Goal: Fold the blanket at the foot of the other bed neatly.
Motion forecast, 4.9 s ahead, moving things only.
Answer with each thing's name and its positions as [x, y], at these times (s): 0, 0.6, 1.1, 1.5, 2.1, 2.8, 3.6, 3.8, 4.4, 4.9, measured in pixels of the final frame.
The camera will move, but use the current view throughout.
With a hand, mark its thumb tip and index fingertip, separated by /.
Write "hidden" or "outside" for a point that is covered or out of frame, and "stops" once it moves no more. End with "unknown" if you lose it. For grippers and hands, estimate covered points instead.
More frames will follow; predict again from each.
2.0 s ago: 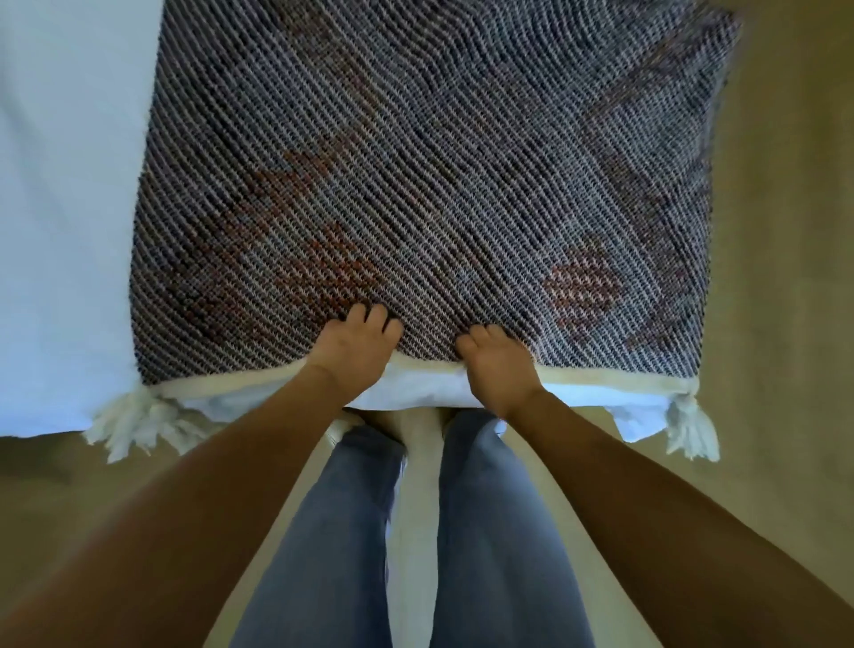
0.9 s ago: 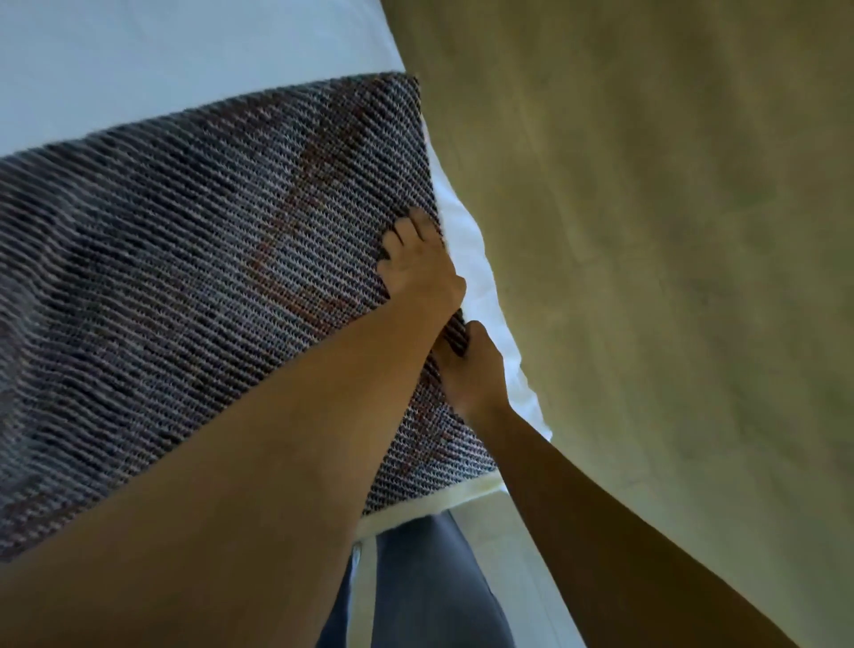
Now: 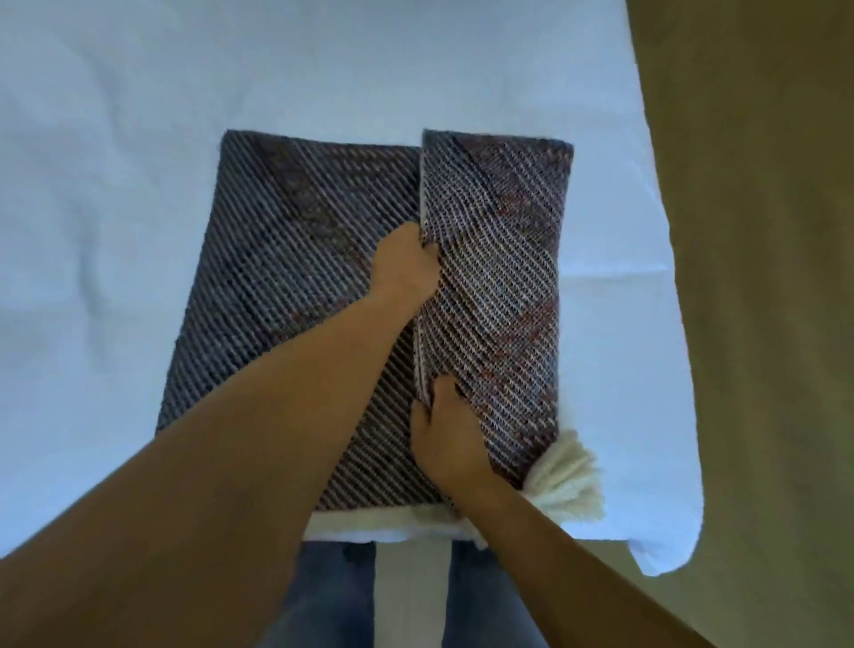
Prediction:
patterned knit blanket with tassels: [394, 327] [299, 320] [298, 308] [309, 305] [303, 312] [269, 349] [292, 334] [311, 317] [326, 274] [331, 265]
left hand: [426, 237]/[424, 251] [212, 226]/[213, 237] [242, 161]/[243, 155] [230, 192]/[234, 179] [214, 211]/[211, 213] [170, 418]/[162, 434] [248, 275]/[240, 242] [278, 189]/[275, 163] [331, 133]/[309, 138] [331, 133]/[317, 145]
right hand: [417, 394]/[427, 387] [172, 372]/[181, 372] [188, 362]/[201, 360] [194, 367]/[199, 366] [173, 385]/[202, 377] [149, 503]/[169, 489] [283, 314]/[296, 302] [334, 219]/[349, 210] [378, 158]/[436, 160] [317, 183]/[337, 154]

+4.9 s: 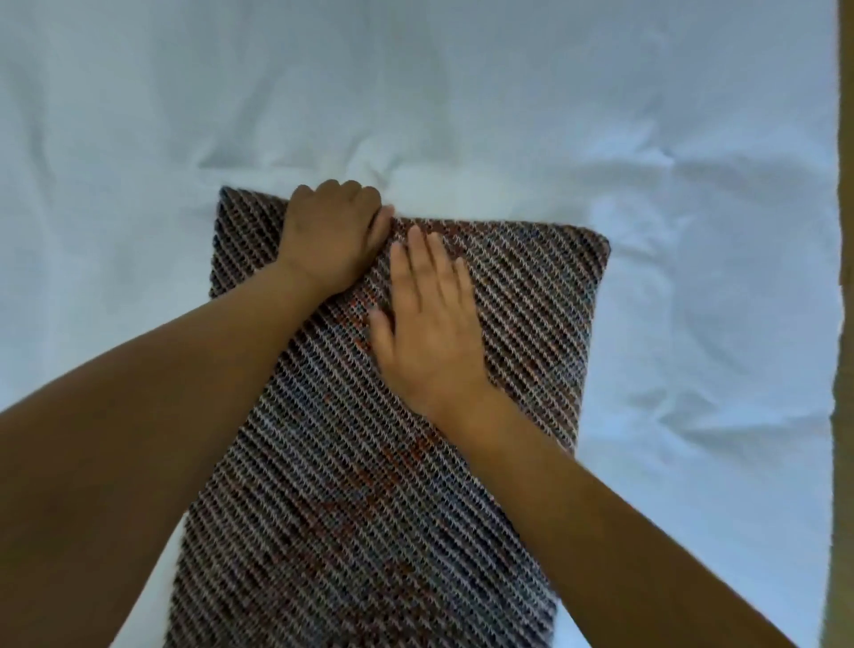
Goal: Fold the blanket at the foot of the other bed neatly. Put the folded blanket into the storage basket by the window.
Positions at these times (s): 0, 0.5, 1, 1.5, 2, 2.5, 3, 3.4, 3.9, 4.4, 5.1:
patterned knit blanket with tassels: [394, 421] [401, 465] [395, 472] [393, 468] [389, 456] [359, 637] outside outside [364, 647] outside outside
left hand: [389, 200]/[363, 206] [422, 352]/[421, 290] [364, 425]/[323, 366] [361, 306]/[331, 182] [360, 312]/[324, 244] [211, 448]/[207, 411] outside outside [343, 593]/[313, 526] [313, 634]/[257, 575] outside/[178, 597]
right hand: [376, 306]/[402, 247] [426, 342]/[454, 285] [401, 444]/[428, 377] [495, 326]/[513, 247] [479, 301]/[521, 247] [582, 477]/[602, 451] outside outside [370, 607]/[383, 536] [429, 610]/[469, 540] outside/[550, 600]

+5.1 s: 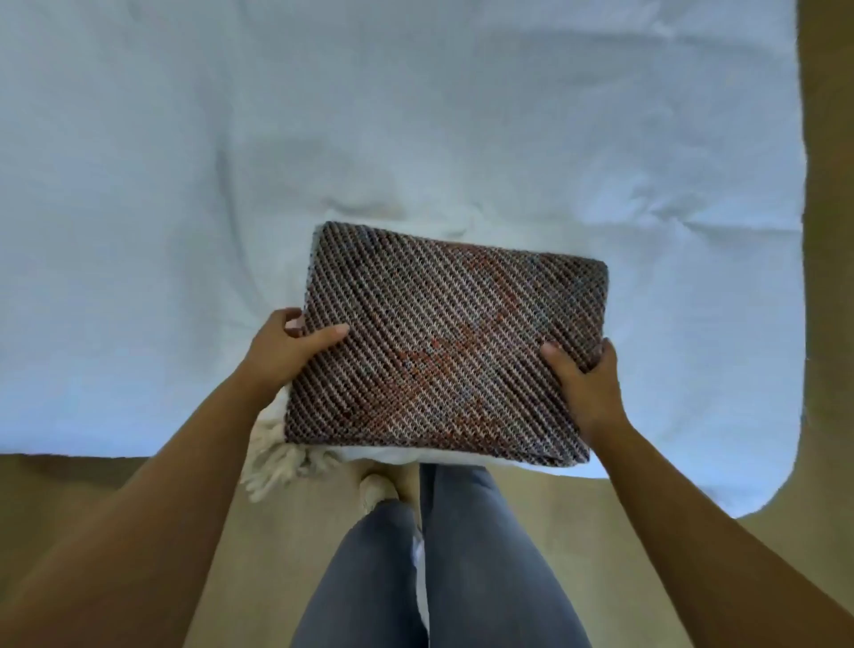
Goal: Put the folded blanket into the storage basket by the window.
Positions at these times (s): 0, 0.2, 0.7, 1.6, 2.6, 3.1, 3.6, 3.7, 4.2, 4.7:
patterned knit blanket with tassels: [447, 347] [451, 346] [535, 574] hidden hidden outside outside outside outside outside
left hand: [349, 327]/[308, 313] [376, 328]/[340, 311] [441, 412]/[421, 355] outside unknown
right hand: [537, 347]/[584, 334] [529, 342]/[539, 346] [672, 576]/[683, 552] unknown

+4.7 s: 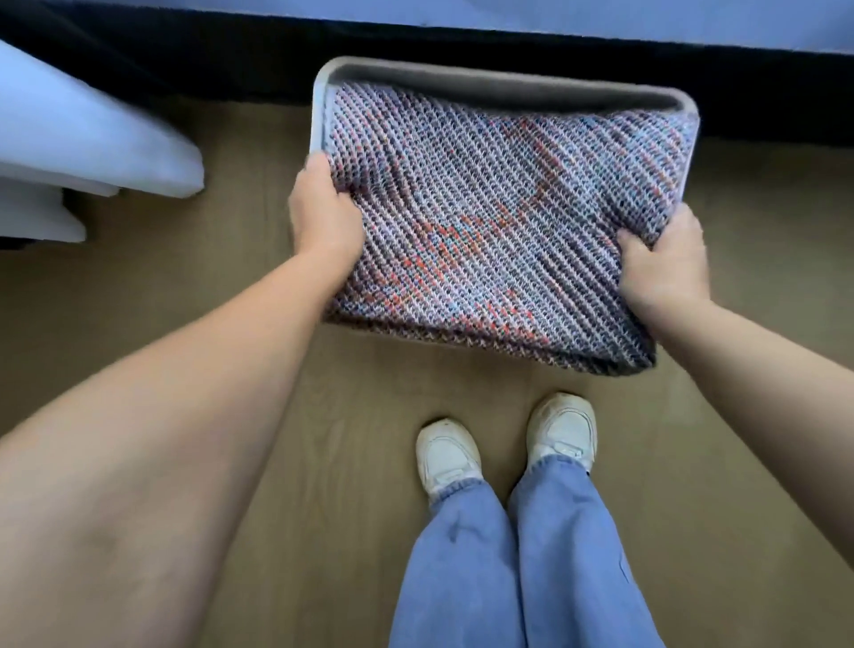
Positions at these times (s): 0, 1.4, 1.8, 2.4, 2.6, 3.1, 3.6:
patterned knit blanket with tassels: [500, 224] [492, 202] [489, 199] [482, 204] [482, 193] [506, 201] [506, 201]
left hand: [322, 188]/[327, 171] [449, 301]/[400, 199] [461, 243]/[457, 120] [454, 241]/[432, 124] [439, 304]/[392, 183] [429, 309]/[391, 191] [389, 273]/[330, 266]
right hand: [626, 222]/[645, 207] [505, 297]/[531, 200] [502, 263]/[470, 151] [521, 261]/[507, 142] [548, 307]/[575, 166] [551, 281]/[581, 184] [707, 250]/[699, 252]

